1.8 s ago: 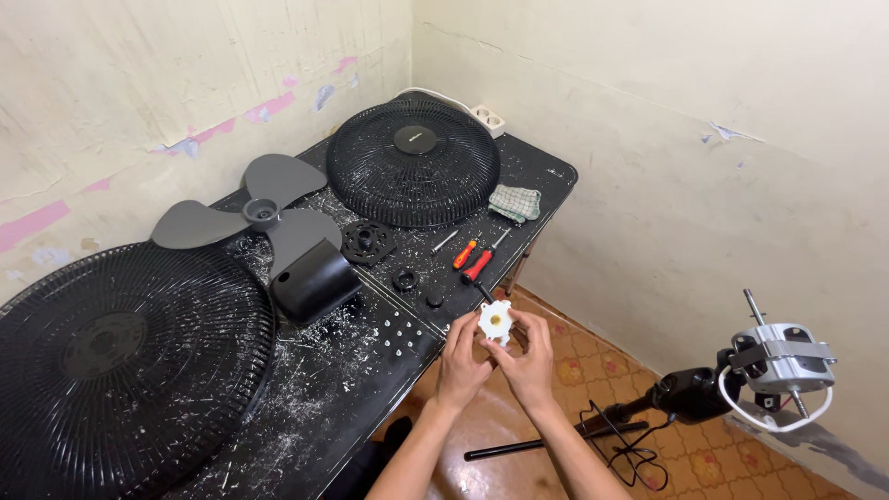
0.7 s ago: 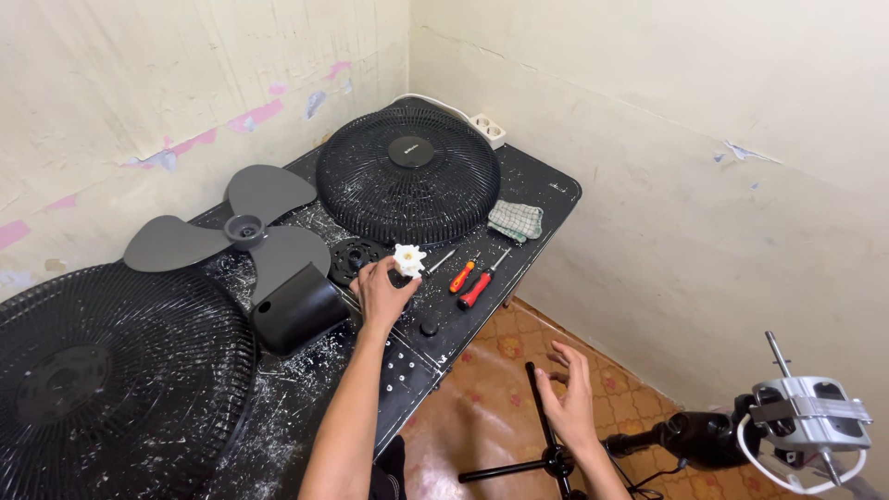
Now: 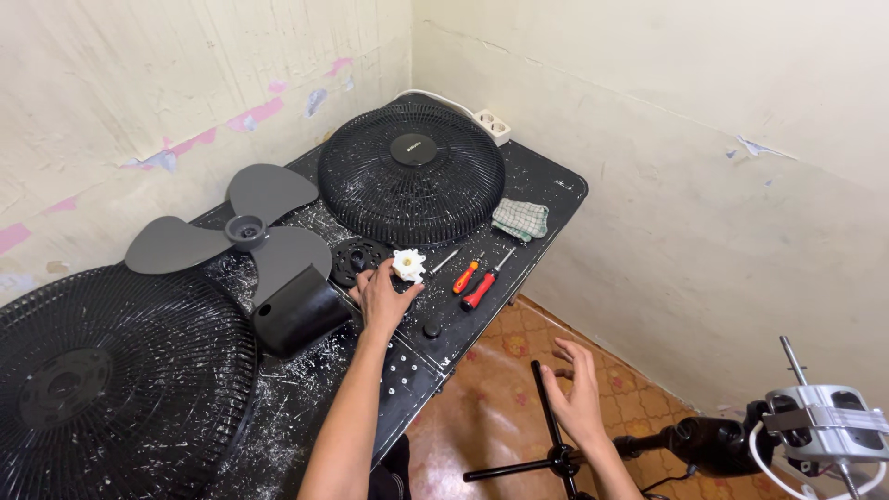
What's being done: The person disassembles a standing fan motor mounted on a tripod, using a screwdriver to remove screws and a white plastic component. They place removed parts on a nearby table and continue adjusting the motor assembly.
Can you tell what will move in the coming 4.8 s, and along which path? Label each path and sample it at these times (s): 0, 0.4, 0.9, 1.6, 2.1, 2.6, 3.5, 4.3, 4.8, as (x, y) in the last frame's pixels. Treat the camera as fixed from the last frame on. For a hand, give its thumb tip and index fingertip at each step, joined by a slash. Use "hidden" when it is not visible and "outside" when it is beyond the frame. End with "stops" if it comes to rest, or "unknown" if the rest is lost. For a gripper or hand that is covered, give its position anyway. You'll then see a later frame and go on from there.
white plastic gearbox housing: (408, 264) (413, 265) (413, 262) (411, 261) (411, 261) (426, 259) stops
silver fan motor: (825, 425) (825, 425) (825, 425) (825, 425) (825, 425) (825, 425) (825, 425) (839, 416) (818, 406)
left hand: (421, 290)/(394, 261) (423, 291)/(389, 258) (418, 286)/(396, 263) (409, 275)/(397, 259) (406, 278)/(395, 258) (434, 258)/(433, 241) (739, 383)/(768, 349) (787, 430)/(838, 368) (798, 435)/(779, 354)
right hand: (544, 369)/(558, 339) (492, 338)/(492, 319) (475, 339)/(480, 323) (476, 339)/(480, 323) (474, 340)/(479, 325) (529, 358)/(533, 332) (796, 455)/(880, 436) (768, 440)/(867, 425) (818, 453)/(847, 412)

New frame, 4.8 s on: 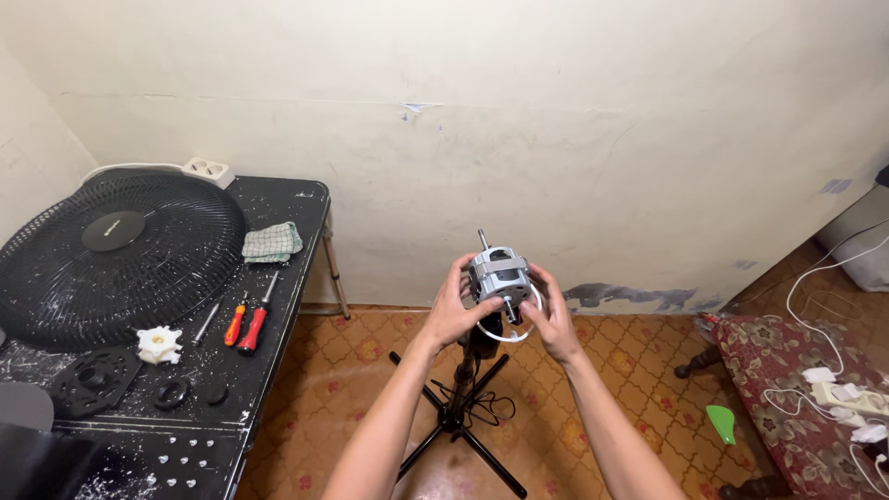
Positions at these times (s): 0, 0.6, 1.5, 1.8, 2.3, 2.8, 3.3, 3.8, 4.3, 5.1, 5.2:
silver fan motor: (499, 275) (497, 263) (501, 256) (510, 260) (521, 270) (517, 271) (498, 273) (490, 269) (492, 261) (490, 274) (490, 274)
left hand: (501, 303)/(474, 252) (480, 276)/(475, 247) (470, 264)/(471, 241) (491, 279)/(486, 261) (509, 306)/(489, 276) (523, 310)/(480, 273) (469, 308)/(465, 269) (499, 333)/(474, 298) (497, 326)/(467, 286) (494, 338)/(460, 297) (496, 338)/(459, 298)
right hand: (524, 305)/(530, 265) (515, 283)/(519, 249) (533, 255)/(517, 244) (545, 254)/(522, 242) (550, 250)/(533, 246) (551, 267)/(545, 263) (520, 288)/(526, 260) (503, 292)/(514, 254) (503, 285)/(514, 243) (507, 300)/(507, 255) (507, 300)/(507, 255)

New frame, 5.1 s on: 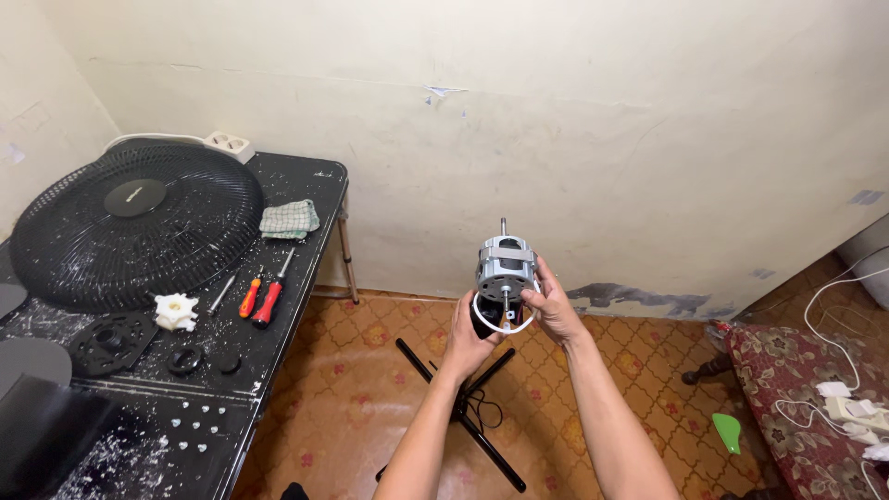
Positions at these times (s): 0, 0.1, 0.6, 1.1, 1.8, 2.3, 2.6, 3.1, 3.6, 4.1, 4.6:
large red and black screwdriver: (272, 294) (272, 294) (272, 294) (272, 294) (272, 294) (272, 294) (272, 294) (275, 290) (328, 253) (496, 277) (583, 320)
left hand: (505, 331)/(473, 288) (507, 331)/(472, 289) (512, 336)/(473, 290) (444, 335)/(437, 308) (236, 314)/(248, 300) (231, 309)/(228, 299) (238, 300)/(229, 296) (282, 306)/(263, 308) (336, 264)/(326, 267) (496, 301)/(492, 286) (525, 298)/(509, 249)
right hand: (522, 293)/(523, 249) (522, 293)/(523, 249) (525, 296)/(524, 249) (529, 295)/(531, 245) (521, 296)/(526, 253) (528, 304)/(535, 258) (530, 296)/(536, 253) (531, 300)/(539, 255) (545, 292)/(545, 251) (550, 331)/(555, 306) (580, 348)/(575, 323)

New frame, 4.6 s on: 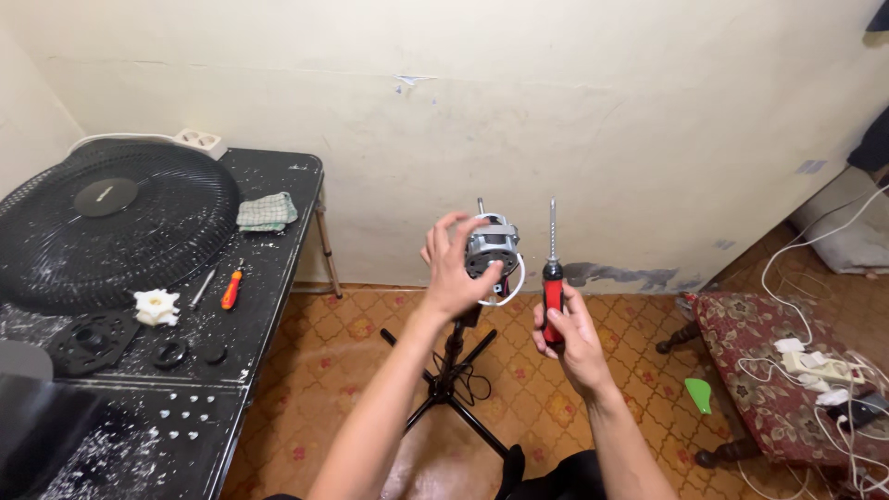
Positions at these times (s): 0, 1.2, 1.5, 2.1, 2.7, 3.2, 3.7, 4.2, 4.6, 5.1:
silver fan motor: (492, 246) (500, 219) (503, 222) (508, 222) stops
large red and black screwdriver: (553, 285) (547, 274) (551, 272) (563, 259) (566, 261) (539, 294) (535, 286) (534, 284) (542, 283) (548, 278)
left hand: (499, 269)/(480, 222) (511, 230)/(514, 199) (516, 233)/(517, 201) (522, 233)/(519, 201) (523, 230)/(512, 193) (520, 242)/(505, 200) stops
right hand: (551, 310)/(547, 288) (561, 281)/(534, 274) (567, 280)/(541, 275) (577, 271)/(561, 267) (566, 284)/(574, 250) (543, 315)/(540, 293) (542, 308)/(539, 281) (541, 303)/(538, 275) (550, 301)/(546, 274) (556, 289)/(546, 269)

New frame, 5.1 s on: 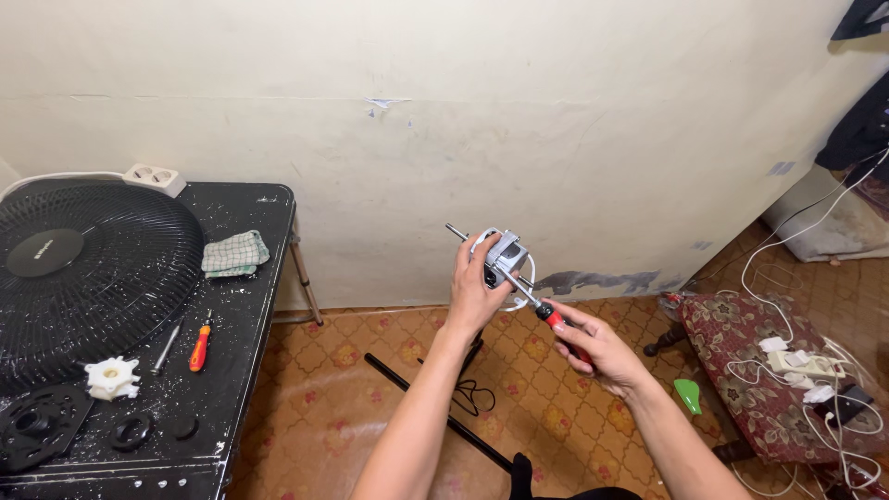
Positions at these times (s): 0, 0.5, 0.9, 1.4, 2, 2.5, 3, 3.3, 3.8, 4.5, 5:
silver fan motor: (504, 257) (502, 255) (500, 259) (494, 255) (502, 260) (501, 259) (499, 259) (500, 262) (501, 263) (478, 257) (484, 273)
large red and black screwdriver: (547, 312) (549, 307) (539, 296) (543, 314) (534, 338) (532, 333) (532, 330) (533, 327) (536, 340) (531, 363) (513, 358)
left hand: (515, 274)/(496, 235) (514, 274)/(494, 236) (511, 277)/(490, 238) (512, 280)/(480, 230) (487, 295)/(482, 239) (486, 294)/(482, 239) (483, 294)/(481, 240) (484, 297)/(483, 242) (484, 297)/(483, 240) (464, 269)/(452, 238) (507, 264)/(498, 234)
right hand: (558, 326)/(543, 301) (561, 319)/(543, 302) (567, 326)/(541, 292) (553, 342)/(551, 303) (541, 357)/(532, 328) (542, 344)/(527, 321) (541, 341)/(526, 322) (550, 348)/(529, 316) (540, 359)/(541, 330) (546, 367)/(526, 354) (527, 358)/(505, 347)

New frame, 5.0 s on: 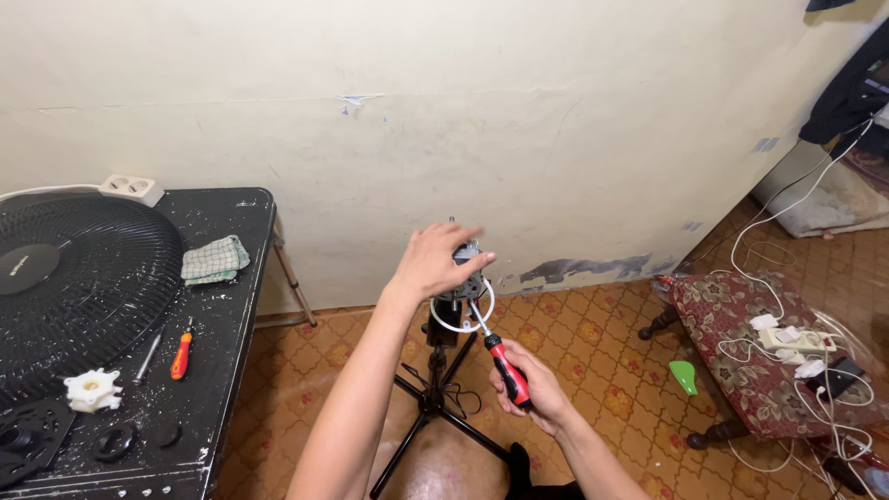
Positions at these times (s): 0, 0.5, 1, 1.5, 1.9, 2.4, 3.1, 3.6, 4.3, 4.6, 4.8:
silver fan motor: (463, 268) (442, 255) (442, 251) (442, 251) (442, 249) (437, 250) (433, 250) (435, 253) (441, 249) (451, 262) (449, 264)
large red and black screwdriver: (497, 351) (495, 343) (486, 334) (487, 330) (484, 325) (480, 321) (470, 326) (469, 322) (507, 344) (486, 306) (457, 289)
left hand: (485, 257)/(476, 228) (460, 244)/(458, 234) (457, 241)/(458, 232) (458, 240)/(457, 230) (460, 230)/(457, 224) (454, 231)/(451, 226) (448, 231)/(447, 226) (451, 234)/(447, 226) (458, 242)/(430, 227) (452, 260)/(441, 244) (442, 297)/(435, 281)
right hand: (510, 351)/(490, 341) (508, 345)/(488, 332) (499, 335)/(481, 322) (500, 334)/(481, 321) (495, 327)/(478, 313) (488, 322)/(476, 312) (479, 327)/(465, 308) (464, 333)/(468, 296) (506, 342)/(505, 322) (484, 301)/(488, 287) (457, 280)/(469, 270)

